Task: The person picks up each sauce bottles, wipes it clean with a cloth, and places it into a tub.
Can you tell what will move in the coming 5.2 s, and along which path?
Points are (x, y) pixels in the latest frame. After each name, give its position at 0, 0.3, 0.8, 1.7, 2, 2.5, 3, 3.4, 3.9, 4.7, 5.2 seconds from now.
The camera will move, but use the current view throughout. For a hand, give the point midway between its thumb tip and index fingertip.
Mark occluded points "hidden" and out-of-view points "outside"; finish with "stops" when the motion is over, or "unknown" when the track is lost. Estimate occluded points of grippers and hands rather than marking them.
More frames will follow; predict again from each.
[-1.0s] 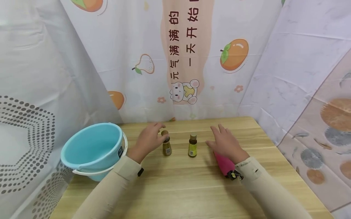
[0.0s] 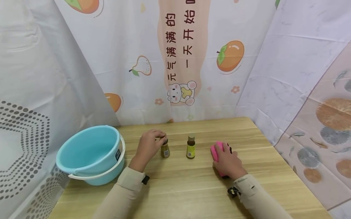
small brown sauce bottle with yellow label: (165, 148) (165, 149) (165, 150) (168, 152) (171, 153) stops
pink cloth: (220, 158) (218, 160) (202, 172) (193, 162) (189, 159) (184, 154) (184, 155) (184, 158) (184, 160) (185, 157) (185, 153)
left hand: (165, 138) (165, 139) (165, 140) (169, 142) (171, 143) (173, 144) stops
right hand: (215, 154) (213, 156) (196, 165) (188, 154) (184, 150) (178, 144) (178, 147) (179, 151) (179, 155) (179, 149) (180, 145)

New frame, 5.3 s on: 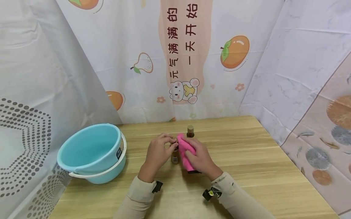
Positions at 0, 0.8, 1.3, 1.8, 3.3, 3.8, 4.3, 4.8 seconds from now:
right hand: (182, 145) (181, 157) (183, 154) (180, 156) (180, 147) (180, 149) stops

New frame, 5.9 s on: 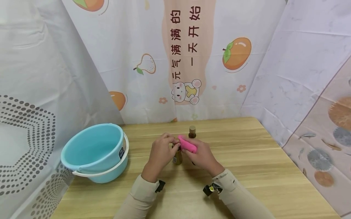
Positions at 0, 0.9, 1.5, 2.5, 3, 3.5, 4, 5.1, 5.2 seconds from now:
pink cloth: (188, 145) (188, 152) (188, 152) (188, 146) (188, 150) (188, 152) (188, 148) stops
right hand: (180, 145) (180, 152) (180, 153) (181, 146) (181, 150) (180, 153) (181, 147) stops

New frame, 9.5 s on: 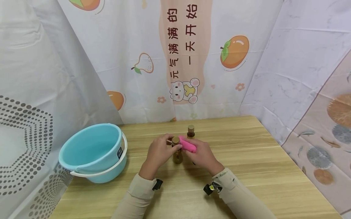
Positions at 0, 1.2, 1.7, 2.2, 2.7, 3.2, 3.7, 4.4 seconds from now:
right hand: (181, 145) (180, 148) (182, 142) (182, 142) (181, 143) (181, 145) (181, 147) (180, 152)

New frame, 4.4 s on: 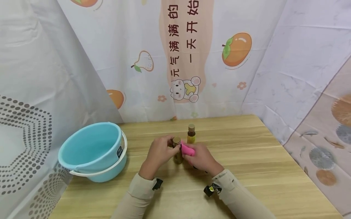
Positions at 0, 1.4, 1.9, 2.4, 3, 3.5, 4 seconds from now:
right hand: (180, 152) (182, 150) (182, 145) (182, 143) (182, 149) stops

